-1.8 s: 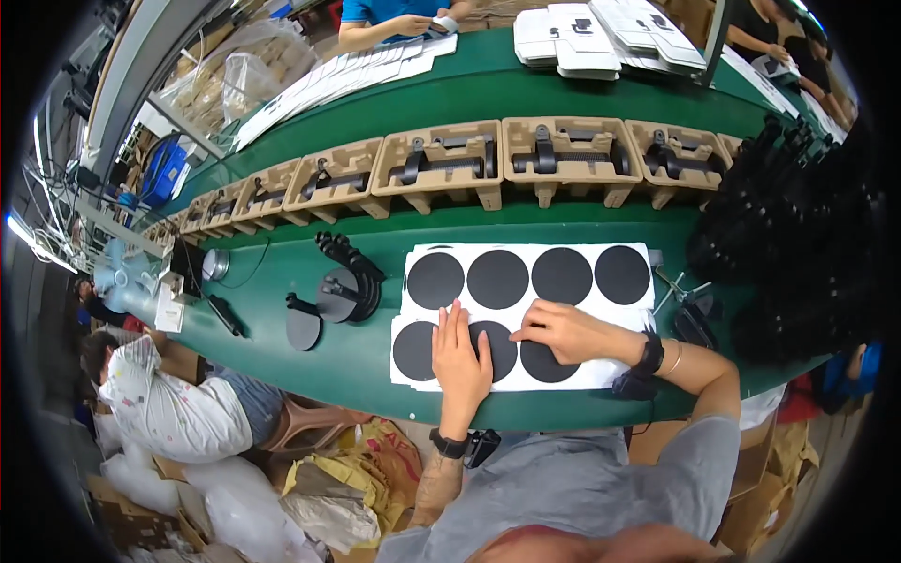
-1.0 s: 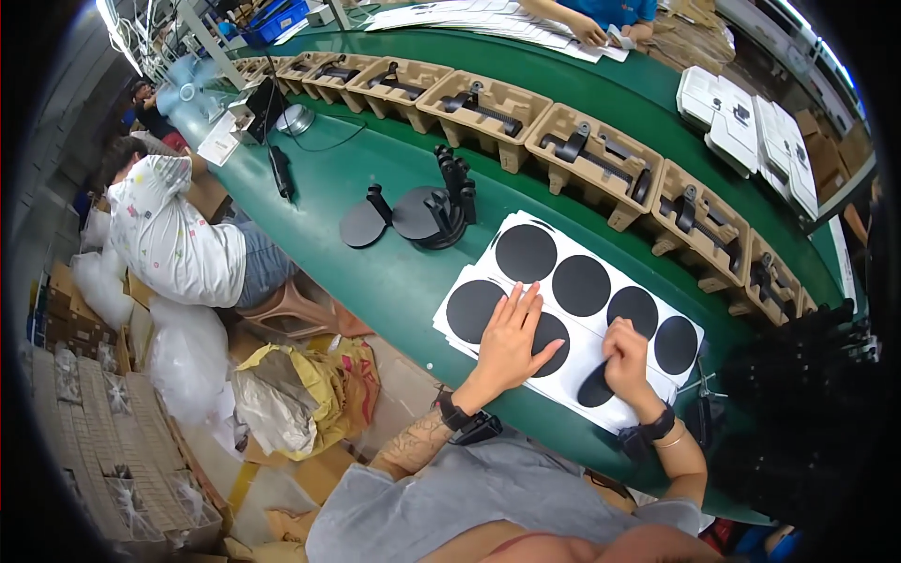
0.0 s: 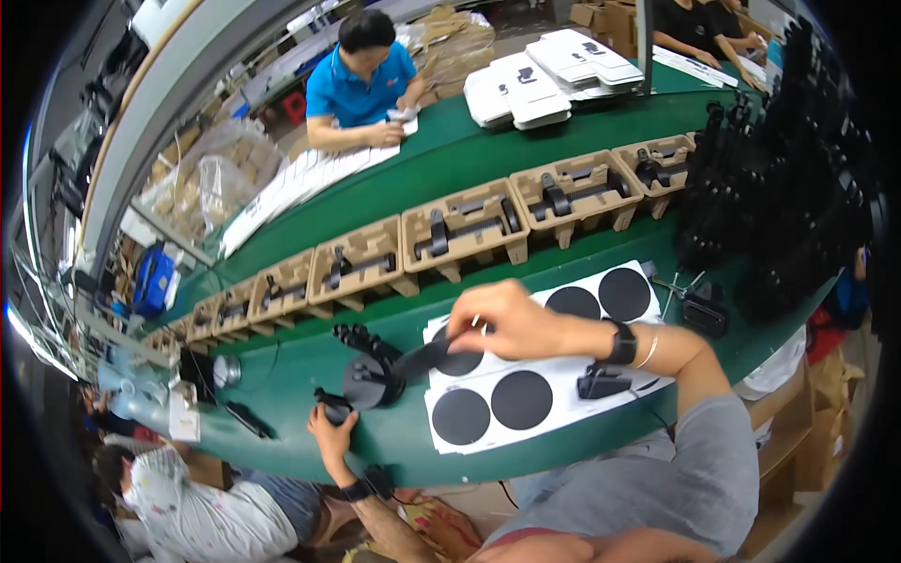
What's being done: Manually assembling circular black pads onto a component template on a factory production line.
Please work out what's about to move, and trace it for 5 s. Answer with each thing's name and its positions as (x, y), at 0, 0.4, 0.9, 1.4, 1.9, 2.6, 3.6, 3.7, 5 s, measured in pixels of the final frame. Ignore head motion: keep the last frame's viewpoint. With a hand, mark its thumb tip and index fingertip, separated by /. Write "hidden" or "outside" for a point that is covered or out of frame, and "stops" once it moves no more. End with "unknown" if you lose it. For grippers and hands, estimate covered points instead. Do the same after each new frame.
round black adhesive pad: (422, 358) (364, 399) (371, 420) (358, 430) (348, 434) (317, 441) hidden hidden hidden
black round base with arm: (335, 410) (311, 447) (335, 439) (303, 454) (281, 452) (268, 439) (358, 236) (360, 239) (313, 237)
left hand: (355, 417)/(321, 404) (314, 444)/(300, 433) (330, 470)/(328, 394) (329, 487)/(316, 400) (345, 474)/(309, 407) (311, 479)/(282, 426) (414, 427)/(399, 413) (415, 428)/(400, 414) (399, 390)/(392, 380)
right hand: (461, 349)/(458, 336) (384, 383)/(391, 373) (397, 382)/(404, 371) (392, 390)/(398, 377) (380, 403)/(382, 391) (368, 453)/(330, 429) (381, 235)/(383, 234) (380, 239)/(384, 239) (447, 380)/(418, 377)

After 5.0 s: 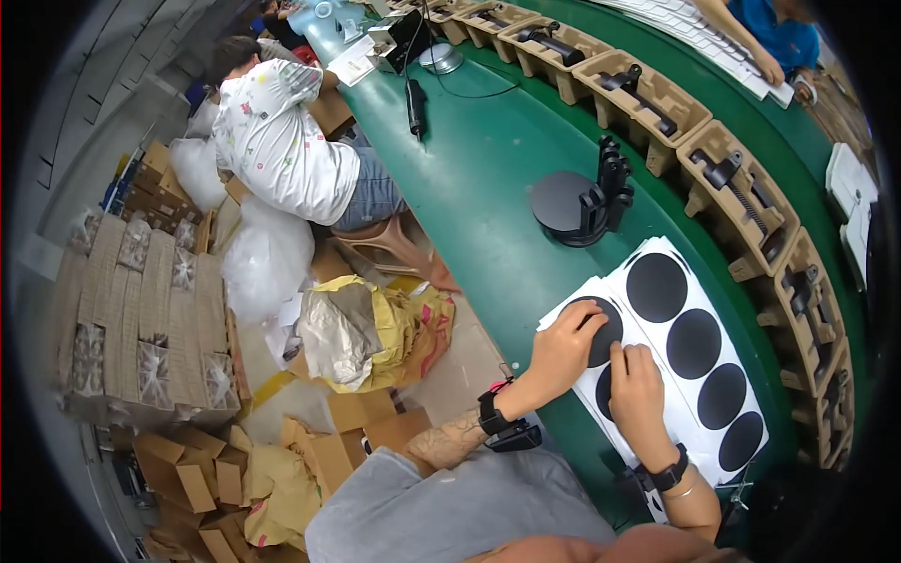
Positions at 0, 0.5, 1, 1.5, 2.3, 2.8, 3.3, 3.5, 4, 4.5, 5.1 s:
round black adhesive pad: (610, 393) (609, 397) (642, 327) (615, 281) (610, 328) (598, 308) (587, 309) (577, 308) (566, 274) (677, 180) hidden
black round base with arm: (563, 201) (563, 201) (563, 201) (542, 203) (635, 307) (613, 276) (603, 282) (596, 291) (576, 268) (682, 172) (660, 114)
left hand: (594, 329)/(602, 317) (589, 328)/(596, 313) (567, 318)/(568, 291) (527, 232)/(539, 173) (530, 285)/(615, 245) (551, 293)/(608, 230) (562, 327)/(597, 238) (560, 327)/(588, 240) (518, 269)/(562, 241) (492, 257)/(520, 244) (504, 286)/(492, 234)
right hand: (624, 377)/(618, 346) (622, 376)/(615, 359) (675, 337)/(675, 330) (635, 306)/(646, 301) (652, 349)/(652, 346) (637, 331)/(640, 331) (618, 314)/(629, 330) (616, 315)/(640, 329) (586, 319)/(585, 290) (694, 182)/(709, 160) (635, 162)/(662, 169)

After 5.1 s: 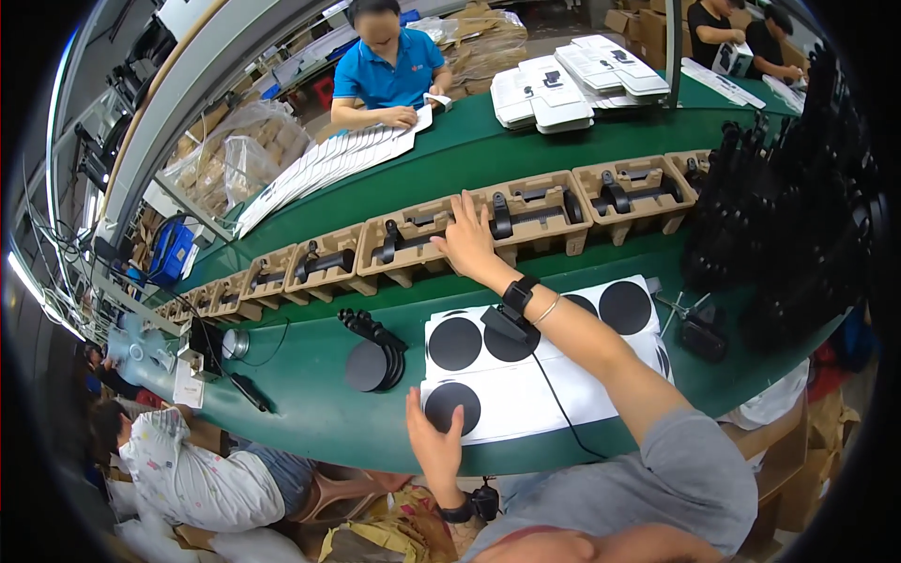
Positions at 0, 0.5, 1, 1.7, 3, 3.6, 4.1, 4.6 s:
round black adhesive pad: (452, 410) (452, 410) (452, 410) (292, 422) (384, 378) (376, 410) (393, 416) (349, 428)
black round base with arm: (367, 366) (367, 366) (367, 366) (367, 366) (349, 346) (398, 400) (393, 414) (379, 414)
left hand: (459, 406)/(414, 389) (462, 405)/(426, 385) (465, 386)/(431, 366) (339, 409)/(336, 396) (365, 359)/(332, 333) (359, 428)/(367, 365) (358, 448)/(355, 373) (352, 455)/(349, 370)
right hand: (434, 241)/(452, 222) (407, 378)/(399, 348) (422, 341)/(422, 337) (419, 329)/(416, 322) (410, 363)/(409, 357) (438, 364)/(433, 356) (439, 376)/(436, 369) (427, 379)/(422, 372)

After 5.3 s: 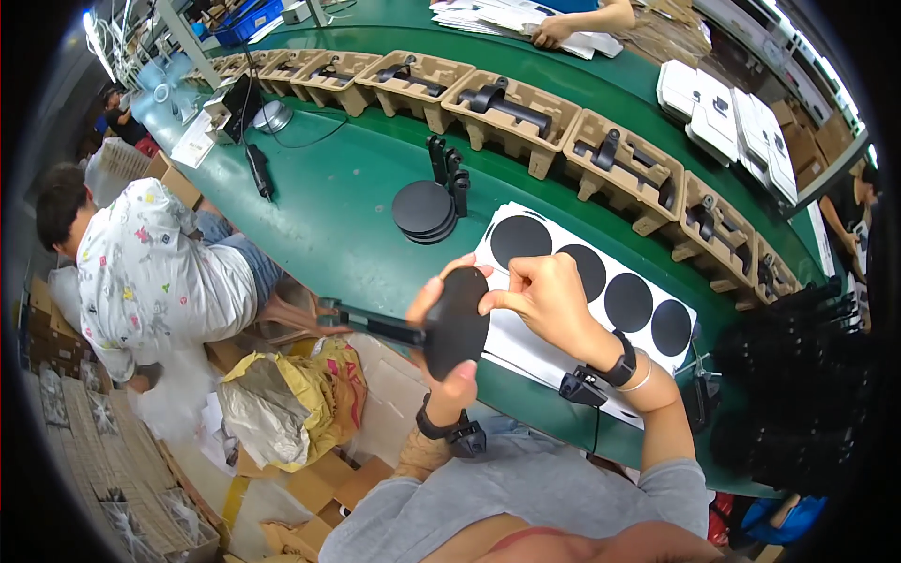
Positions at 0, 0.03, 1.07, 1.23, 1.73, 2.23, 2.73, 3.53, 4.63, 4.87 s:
round black adhesive pad: (458, 322) (450, 319) (388, 283) (401, 262) (531, 138) hidden hidden hidden hidden hidden
black round base with arm: (452, 324) (445, 320) (388, 287) (400, 265) (532, 133) (533, 109) (554, 97) stops
white backing paper strip: (542, 359) (542, 359) (542, 359) (542, 359) (542, 359) (542, 359) (542, 359) (542, 359) (626, 442) hidden
left hand: (489, 365)/(433, 271) (476, 363)/(421, 264) (372, 284)/(361, 288) (387, 277)/(385, 266) (451, 282)/(447, 259) (461, 292)/(454, 270) (496, 281)/(488, 259) (495, 273)/(486, 248) (453, 282)/(448, 255) (492, 297)/(488, 273)
right hand: (479, 303)/(515, 293) (476, 308)/(518, 294) (413, 301)/(405, 281) (426, 274)/(420, 256) (542, 126)/(550, 115) (558, 108)/(557, 108) (583, 120)/(611, 122) (554, 355)/(567, 300) (618, 453)/(618, 457) (625, 461)/(631, 454)

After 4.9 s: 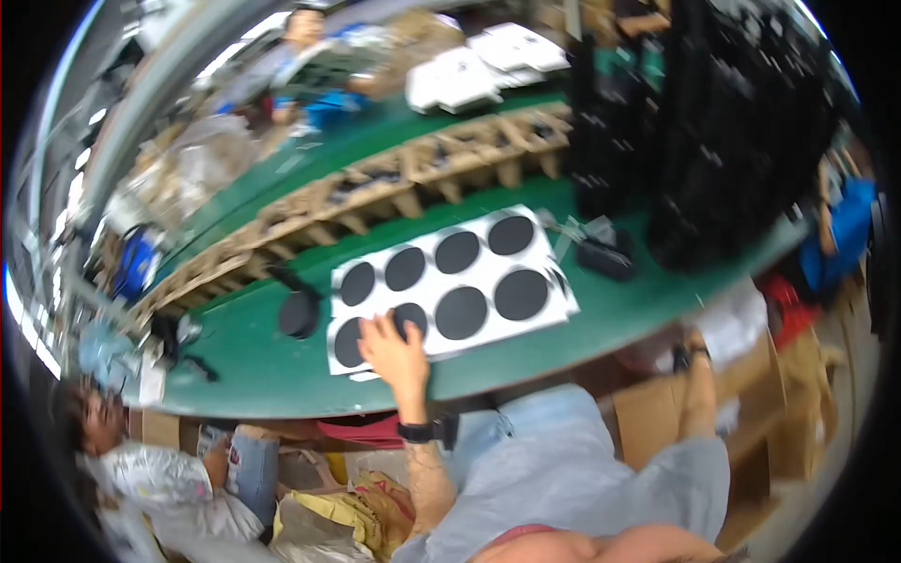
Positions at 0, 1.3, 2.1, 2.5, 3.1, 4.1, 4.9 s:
round black adhesive pad: (521, 294) (521, 294) (546, 262) (396, 229) (442, 338) (374, 331) (369, 346)
black round base with arm: (297, 314) (297, 314) (297, 314) (297, 314) (292, 355) (268, 347) (262, 338)
left hand: (408, 326)/(387, 312) (392, 327)/(367, 313) (406, 335)/(377, 319) (405, 349)/(374, 330) (314, 356)/(288, 343) (302, 382)/(348, 312) (326, 383)/(382, 294)
right hand: (680, 330)/(679, 322) (502, 284)/(485, 277) (587, 226)/(588, 225) (472, 179)/(480, 209) (487, 307)/(491, 306) (454, 317)/(469, 307) (450, 331)/(462, 322)

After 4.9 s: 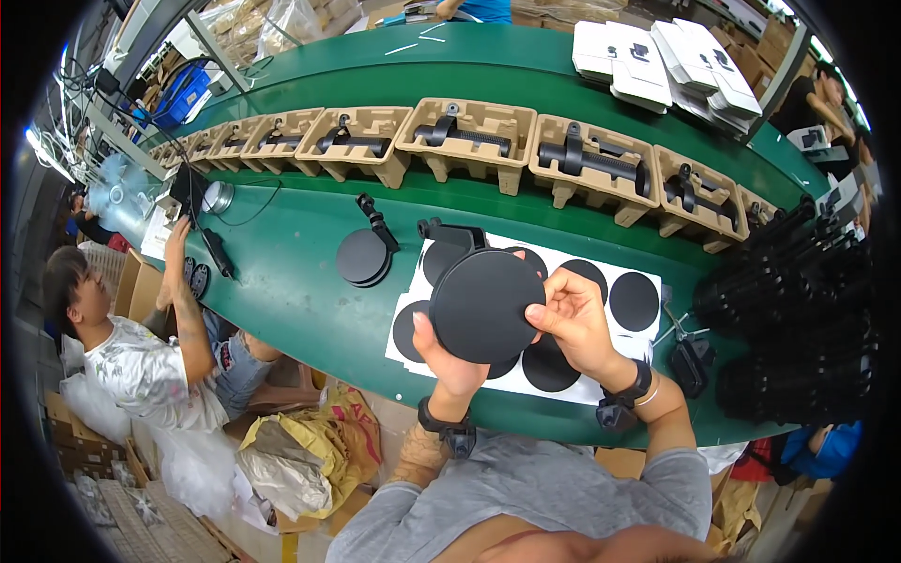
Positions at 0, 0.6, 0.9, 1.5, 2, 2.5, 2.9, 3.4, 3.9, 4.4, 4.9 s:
round black adhesive pad: (489, 305) (477, 314) (474, 317) (440, 304) (450, 275) hidden hidden hidden hidden hidden hidden
round black adhesive pad: (529, 263) (529, 263) (529, 263) (529, 263) (529, 263) (529, 263) (529, 263) (529, 263) (469, 300) (486, 273) (467, 247)
black round base with arm: (481, 303) (472, 309) (468, 312) (440, 302) (447, 273) (529, 135) (528, 157) stops
left hand: (409, 309)/(482, 249) (424, 330)/(483, 256) (424, 334)/(472, 256) (367, 300)/(445, 250) (439, 292)/(413, 248) (443, 289)/(439, 268) (474, 309)/(468, 279) (442, 303)/(428, 271) (425, 306)/(410, 279) (331, 292)/(302, 263) (351, 280)/(325, 237)
right hand: (529, 310)/(541, 307) (510, 323)/(530, 322) (504, 321)/(525, 322) (475, 322)/(515, 299) (475, 289)/(472, 247) (542, 142)/(546, 137) (547, 175)/(560, 172) (465, 274)/(454, 258) (454, 275)/(447, 266) (489, 249)/(498, 241) (482, 238)/(483, 233)

